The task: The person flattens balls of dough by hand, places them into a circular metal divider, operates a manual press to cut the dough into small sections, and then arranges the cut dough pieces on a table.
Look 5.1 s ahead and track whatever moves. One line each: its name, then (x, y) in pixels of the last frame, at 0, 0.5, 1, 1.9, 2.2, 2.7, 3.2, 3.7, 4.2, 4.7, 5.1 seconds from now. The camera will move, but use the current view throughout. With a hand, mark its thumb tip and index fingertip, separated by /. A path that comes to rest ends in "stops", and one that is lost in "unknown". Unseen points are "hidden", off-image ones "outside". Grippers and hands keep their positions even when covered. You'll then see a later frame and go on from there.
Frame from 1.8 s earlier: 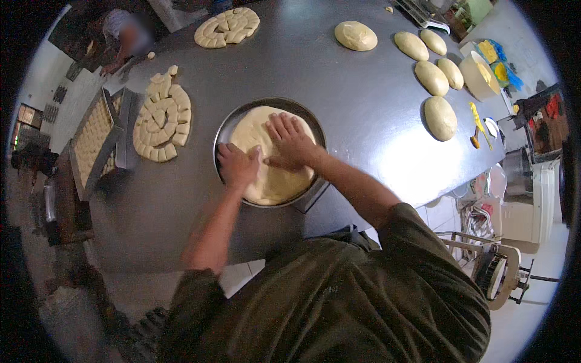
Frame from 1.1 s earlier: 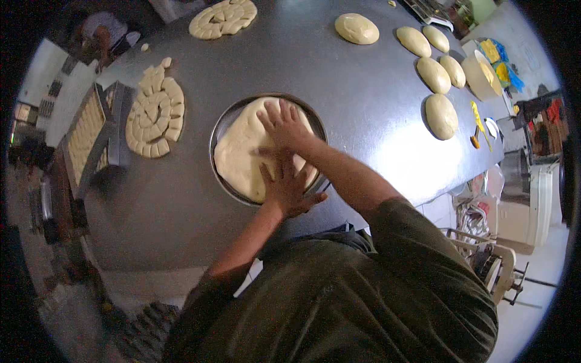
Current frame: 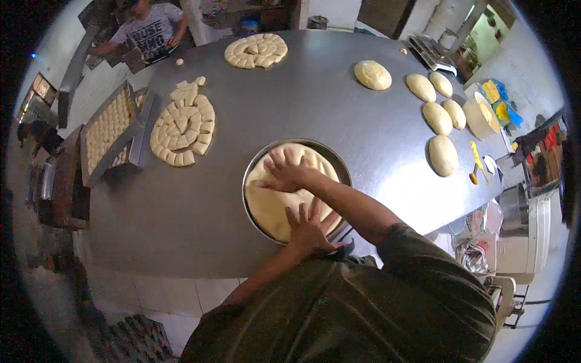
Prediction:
round metal divider pan: (297, 192) (297, 192) (297, 192) (297, 192) (297, 192) (297, 192) (297, 192) (297, 192) (297, 192) (297, 192) (333, 189)
round batch of pale dough: (292, 191) (295, 193) (298, 193) (304, 190) (308, 191) (308, 189) (308, 190) (312, 191) (309, 188) (314, 188) (333, 190)
left hand: (344, 244)/(335, 209) (296, 212)/(274, 170) (301, 186)/(297, 153) (313, 222)/(303, 179) (337, 250)/(339, 216) (296, 229)/(276, 199) (265, 201)/(253, 183) (263, 202)/(255, 185) (258, 198)/(251, 183) (247, 201)/(226, 184) (248, 189)/(220, 177)
right hand: (253, 188)/(260, 165) (304, 159)/(305, 149) (302, 162)/(304, 145) (313, 158)/(333, 157) (321, 159)/(337, 161) (320, 211)/(323, 196) (273, 212)/(268, 190) (294, 149)/(293, 149) (302, 187)/(313, 173) (358, 157)/(361, 156) (368, 204)/(376, 198)

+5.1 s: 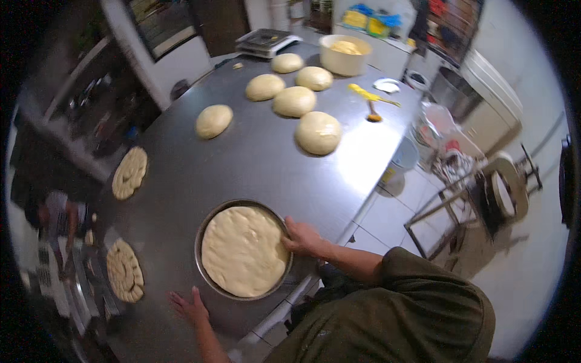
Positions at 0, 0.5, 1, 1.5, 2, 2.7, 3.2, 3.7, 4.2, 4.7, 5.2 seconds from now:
round metal divider pan: (244, 250) (371, 248) (472, 236) (477, 210) (474, 214) (494, 199) stops
round batch of pale dough: (244, 250) (369, 247) (470, 236) (471, 211) hidden hidden hidden hidden hidden hidden hidden
long dark press lever: (513, 138) (513, 138) (513, 138) (513, 138) (513, 138) (550, 141) hidden (552, 198) (551, 174) hidden (544, 142)
white and black press latch handle: (531, 167) (531, 167) (531, 167) (531, 167) (531, 167) (529, 175) (524, 178) (534, 158) (534, 158) (534, 158) (529, 164)
left hand: (193, 290)/(170, 294) (188, 276)/(168, 270) (295, 214)/(287, 183) (297, 208)/(290, 182) (485, 170)/(488, 157) (515, 171)/(513, 159) (512, 173)/(505, 162) (556, 177)/(551, 179) (558, 194)/(552, 193) (538, 164)/(537, 161) (521, 162)/(509, 154)
right hand: (283, 237)/(289, 225) (389, 281)/(386, 280) (465, 254)/(461, 255) (485, 234)/(470, 230) (480, 230)/(460, 230) (549, 133)/(546, 140) unknown

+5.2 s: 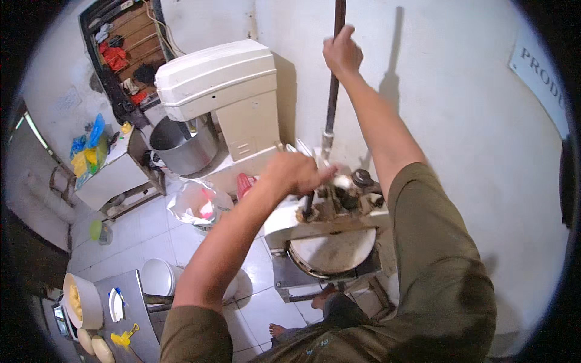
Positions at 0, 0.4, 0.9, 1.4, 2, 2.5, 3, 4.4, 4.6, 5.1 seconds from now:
round metal divider pan: (332, 270) (332, 270) (319, 268) (320, 264) outside outside outside hidden hidden hidden
round batch of pale dough: hidden hidden hidden (321, 273) outside outside outside hidden hidden hidden
long dark press lever: (336, 68) (336, 78) (328, 111) stops
white and black press latch handle: (352, 183) (354, 188) (357, 206) (378, 240) stops
left hand: (331, 173)/(299, 179) (309, 208)/(300, 190) (309, 209)/(292, 187) (299, 302)/(270, 274) unknown
right hand: (330, 36)/(347, 27) (330, 77)/(345, 59) (330, 287)/(328, 288) (331, 284)/(332, 277) outside outside outside unknown

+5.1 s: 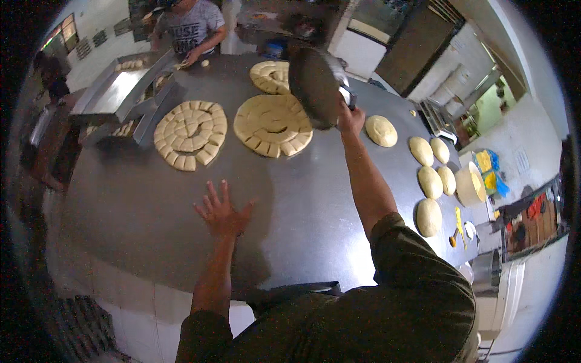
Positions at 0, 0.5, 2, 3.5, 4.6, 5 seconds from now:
round metal divider pan: (319, 88) (334, 176) (301, 160) stops
smooth lump of pale dough: (381, 131) (381, 131) (356, 155) (366, 237) (368, 222) (367, 216)
left hand: (250, 203)/(220, 182) (232, 201)/(209, 182) (360, 231)/(351, 206) (361, 261)/(369, 229) (364, 221)/(370, 191) (364, 222)/(352, 189)
right hand: (336, 102)/(337, 113) (337, 209)/(326, 216) (363, 150)/(348, 151) (338, 241)/(351, 218) (360, 219)/(376, 201) (361, 210)/(373, 197)

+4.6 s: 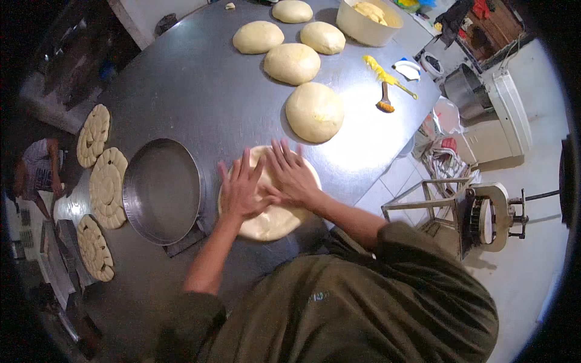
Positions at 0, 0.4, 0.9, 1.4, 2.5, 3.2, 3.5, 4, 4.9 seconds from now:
smooth lump of pale dough: (269, 193) (258, 196) (257, 198) (254, 191) (254, 193) (250, 197) (250, 193) (250, 219) (167, 200)
left hand: (271, 181)/(248, 144) (260, 206)/(220, 175) (293, 250)/(295, 214) (281, 232)/(273, 201) (256, 188)/(233, 156) (292, 252)/(287, 217) (257, 214)/(244, 198) (233, 234)/(230, 228) (181, 237)/(177, 229)
right hand: (263, 186)/(266, 148) (252, 185)/(257, 149) (229, 207)/(226, 166) (251, 155)/(261, 125) (246, 195)/(244, 154) (214, 197)/(221, 164) (215, 128)/(232, 122) (248, 199)/(253, 186) (205, 190)/(207, 185)

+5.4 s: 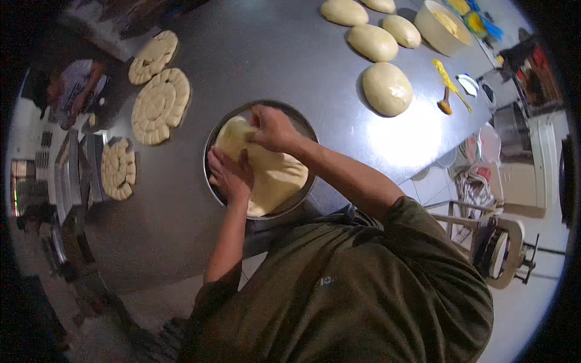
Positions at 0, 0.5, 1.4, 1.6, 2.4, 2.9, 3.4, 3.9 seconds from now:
smooth lump of pale dough: (261, 166) (275, 155) (266, 159) (266, 159) (270, 163) (274, 163) (270, 162) (277, 163)
left hand: (245, 150)/(215, 145) (318, 189)/(304, 156) (339, 188)/(323, 157) (324, 193)/(322, 164) (296, 154)/(281, 142) (275, 144)/(272, 118) (279, 138)/(264, 109) (277, 171)/(253, 133)
right hand: (257, 131)/(266, 114) (248, 146)/(261, 118) (251, 205)/(237, 190) (253, 211)/(242, 199) (261, 93)/(261, 99) (280, 135)/(285, 120) (270, 116)/(285, 116) (262, 155)/(285, 151)

